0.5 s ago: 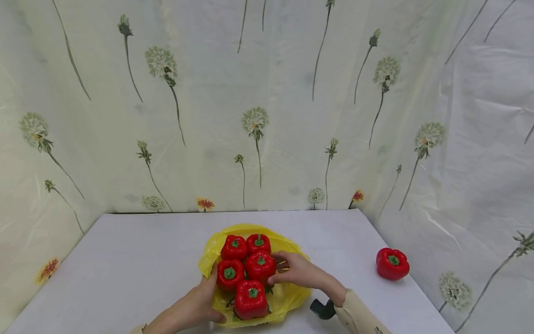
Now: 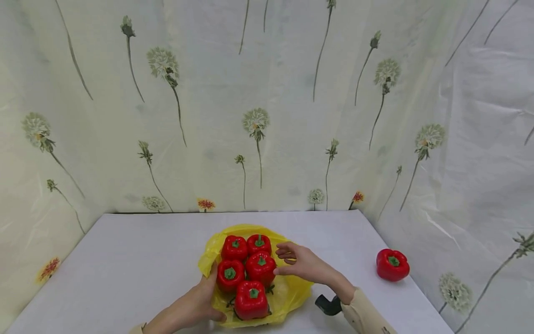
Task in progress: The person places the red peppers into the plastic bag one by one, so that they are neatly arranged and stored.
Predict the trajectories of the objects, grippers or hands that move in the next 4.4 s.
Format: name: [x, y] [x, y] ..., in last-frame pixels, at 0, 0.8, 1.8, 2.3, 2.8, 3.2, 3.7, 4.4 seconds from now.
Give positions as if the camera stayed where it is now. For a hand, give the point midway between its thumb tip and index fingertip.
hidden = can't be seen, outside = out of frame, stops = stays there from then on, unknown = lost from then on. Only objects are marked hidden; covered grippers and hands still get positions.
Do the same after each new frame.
right hand: [285, 254] [302, 248] [339, 248] [373, 241] [398, 241] [405, 245] [404, 250] [401, 256]

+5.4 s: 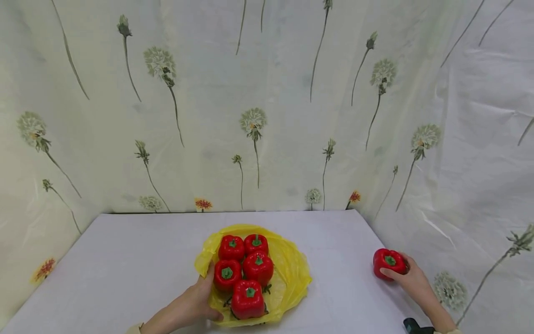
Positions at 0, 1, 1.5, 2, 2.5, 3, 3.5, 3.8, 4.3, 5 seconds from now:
red bell pepper: [389, 264] [374, 265] [351, 258] [334, 250] [319, 245] [303, 244] [291, 245] [290, 245] [286, 250] [285, 257]
right hand: [397, 257] [381, 256] [358, 251] [340, 244] [326, 238] [311, 237] [300, 238] [299, 238] [295, 242] [293, 249]

